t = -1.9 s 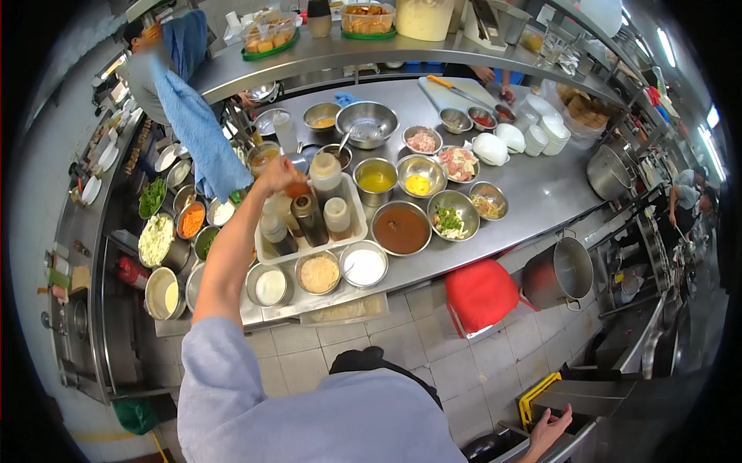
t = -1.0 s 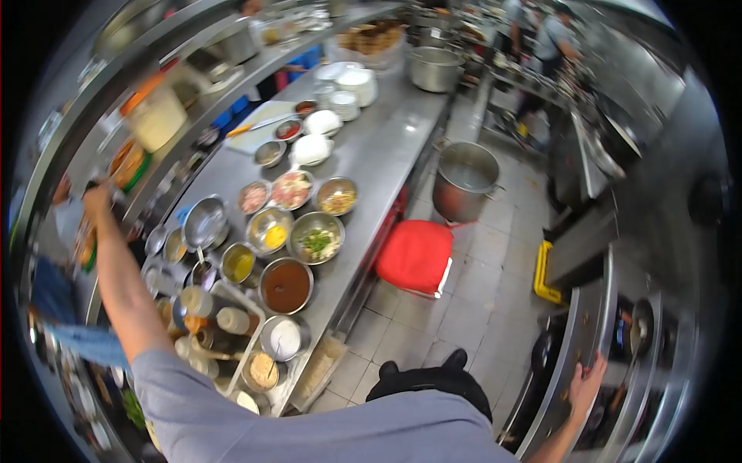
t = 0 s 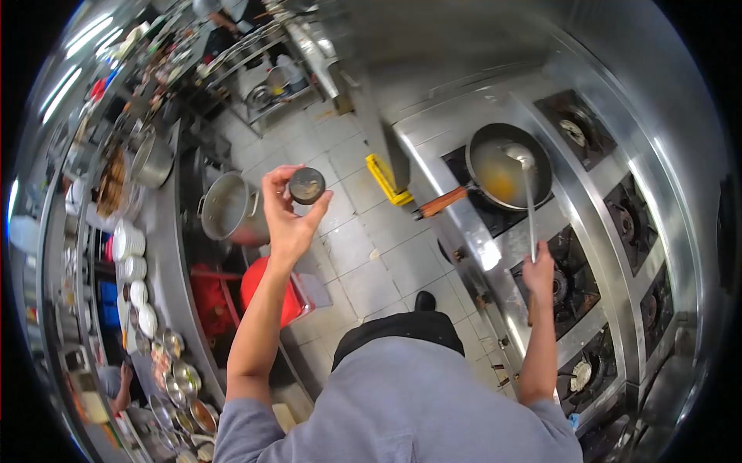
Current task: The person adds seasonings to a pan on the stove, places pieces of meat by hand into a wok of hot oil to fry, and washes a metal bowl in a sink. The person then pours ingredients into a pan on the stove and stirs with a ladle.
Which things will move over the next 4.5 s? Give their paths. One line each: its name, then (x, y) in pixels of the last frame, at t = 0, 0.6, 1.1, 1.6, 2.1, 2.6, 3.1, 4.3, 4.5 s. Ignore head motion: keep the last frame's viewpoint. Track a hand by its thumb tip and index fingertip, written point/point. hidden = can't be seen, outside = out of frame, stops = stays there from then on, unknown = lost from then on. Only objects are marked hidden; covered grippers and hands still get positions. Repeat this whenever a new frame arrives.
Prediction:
seasoning shaker with dark cap: (306, 185) (500, 126) (512, 136) (511, 142) (506, 141) (508, 150) (511, 153) (154, 422) (136, 432)
long metal ladle with wooden grip: (531, 218) (549, 232) (540, 236) (539, 237) (543, 241) (543, 246) (543, 243) hidden hidden
left hand: (328, 194)/(294, 170) (493, 133)/(511, 121) (507, 138)/(525, 138) (511, 145)/(521, 139) (507, 153)/(518, 148) (502, 145)/(518, 132) (503, 148)/(517, 141) unknown
right hand: (529, 253)/(538, 239) (533, 275)/(544, 264) (523, 279)/(533, 268) (525, 279)/(532, 267) (527, 287)/(533, 276) stops

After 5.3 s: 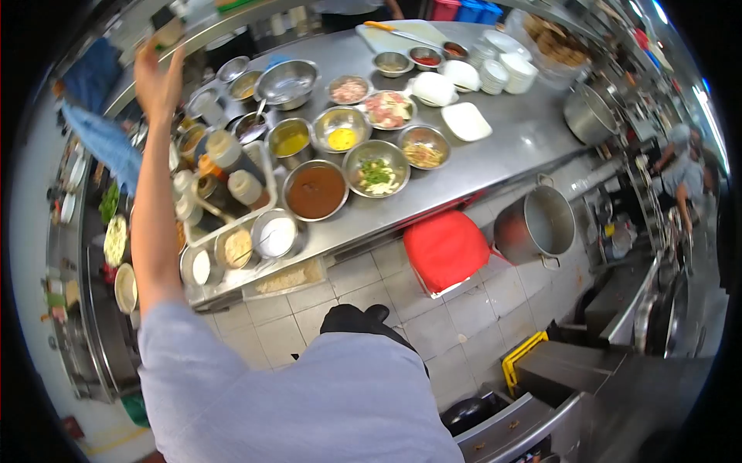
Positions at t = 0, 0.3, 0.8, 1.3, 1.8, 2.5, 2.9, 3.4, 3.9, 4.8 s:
squeeze bottle of dark sauce: (218, 197) hidden hidden hidden (573, 441) (553, 452) (554, 450) (552, 457) (566, 443) (407, 328)
left hand: (184, 46)/(153, 49) (216, 178)/(189, 179) unknown
right hand: (516, 441)/(516, 442) outside unknown

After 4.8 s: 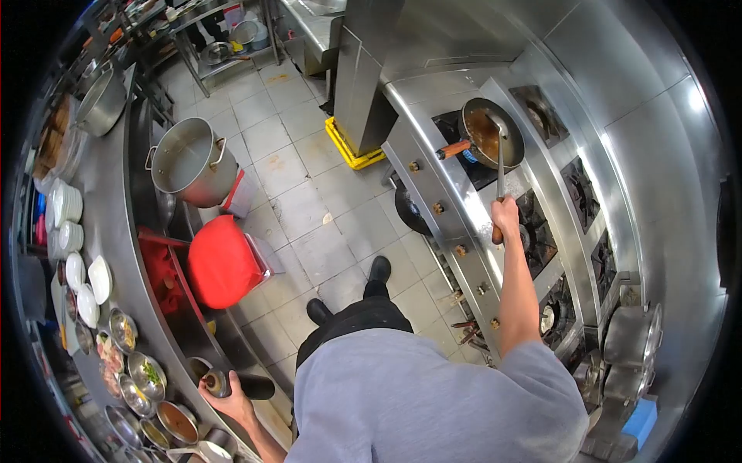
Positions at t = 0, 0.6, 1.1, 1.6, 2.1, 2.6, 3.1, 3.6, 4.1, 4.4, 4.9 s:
squeeze bottle of dark sauce: (235, 385) (207, 432) outside outside outside hidden hidden hidden hidden hidden hidden
small metal bowl of raw meat: hidden (111, 382) (111, 382) (111, 382) (111, 382) hidden hidden hidden (502, 421) (527, 428) (567, 411)
left hand: (229, 371)/(205, 373) (196, 423)/(182, 432) outside outside (135, 421)/(135, 423) (113, 374)/(113, 372) (125, 344)/(124, 341) unknown
right hand: (496, 201)/(498, 200) (440, 203)/(448, 187) (377, 265)/(373, 247) (374, 270)/(373, 257) (386, 281)/(386, 274) (386, 335)/(390, 325) (406, 400)/(415, 392) unknown

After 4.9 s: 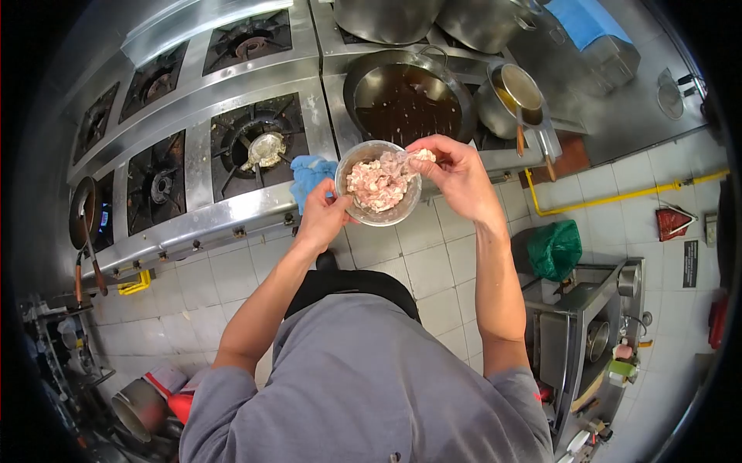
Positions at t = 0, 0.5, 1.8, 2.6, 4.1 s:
small metal bowl of raw meat: (378, 183) (360, 141) (305, 179) (303, 164) (305, 168)
piece of meat: hidden hidden hidden (300, 167) (308, 132)
left hand: (350, 195)/(345, 196) (339, 156)/(332, 160) (292, 193)/(266, 173) (295, 179)/(292, 177) (296, 184)/(293, 183)
right hand: (415, 161)/(411, 149) (386, 121)/(378, 108) (312, 164)/(304, 152) (300, 165)/(300, 165) (312, 124)/(311, 124)

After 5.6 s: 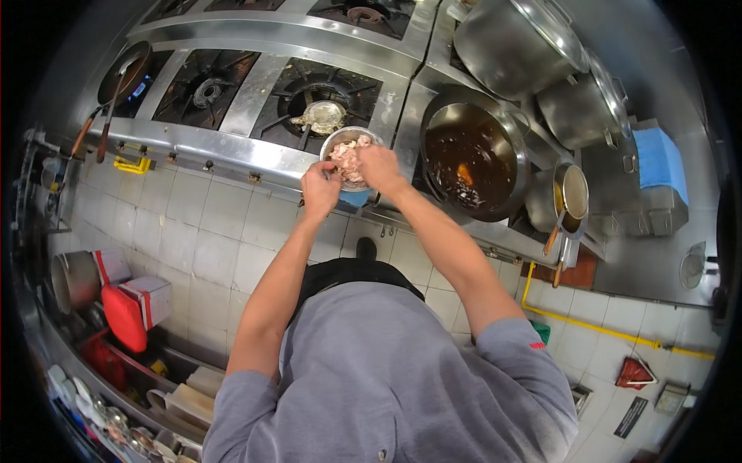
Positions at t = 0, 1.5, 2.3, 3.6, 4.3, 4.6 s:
piece of meat: hidden (435, 120) (441, 147) stops
piece of meat: hidden hidden hidden (366, 146) (365, 147) (350, 146)
left hand: (335, 171)/(329, 162) (345, 176)/(339, 162) (343, 175)/(336, 164) (345, 176)/(335, 159) (325, 180)/(312, 177) (385, 231)/(387, 231)
right hand: (366, 160)/(364, 157) (443, 119)/(447, 120) (456, 135)/(457, 130) (368, 142)/(365, 141) (364, 140)/(360, 142) (350, 136)/(349, 139)

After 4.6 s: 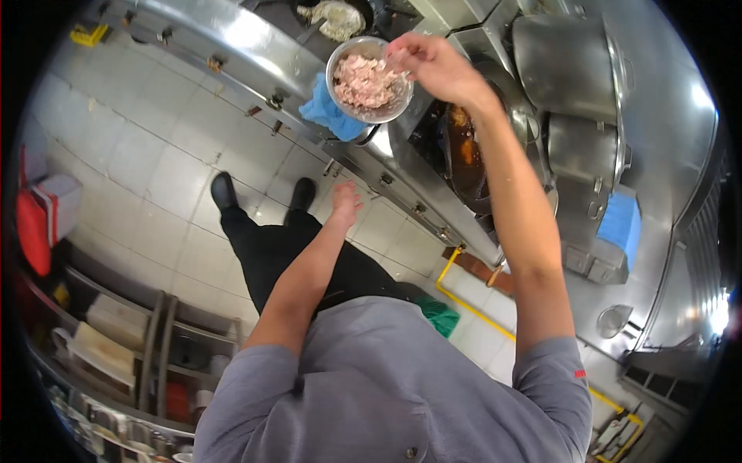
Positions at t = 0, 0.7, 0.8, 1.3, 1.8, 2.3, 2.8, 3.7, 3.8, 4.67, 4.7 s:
small metal bowl of raw meat: (369, 80) (369, 80) (369, 80) (369, 80) (369, 80) (371, 81) (348, 76) (360, 82) (363, 82) (356, 82) (356, 83)
piece of meat: (397, 64) (373, 78) (380, 71) (441, 62) (449, 65) (492, 117) (491, 175) (493, 169) stops
piece of meat: hidden hidden hidden hidden hidden hidden hidden (414, 72) (414, 64) (443, 67) (453, 71)
left hand: (349, 177)/(350, 177) (381, 174)/(374, 174) (378, 173)/(370, 173) (369, 116)/(349, 94) (441, 74)/(451, 58) (390, 83)/(401, 61) (338, 89)/(334, 70) (338, 86)/(329, 78) stops
right hand: (396, 52)/(389, 55) (380, 58)/(382, 63) (390, 54)/(391, 57) (454, 52)/(442, 48) (471, 78)/(469, 56) (505, 122)/(507, 118) (500, 173)/(502, 172) (420, 75)/(421, 71) (416, 66)/(417, 63) (454, 66)/(451, 63) (465, 69)/(461, 68)

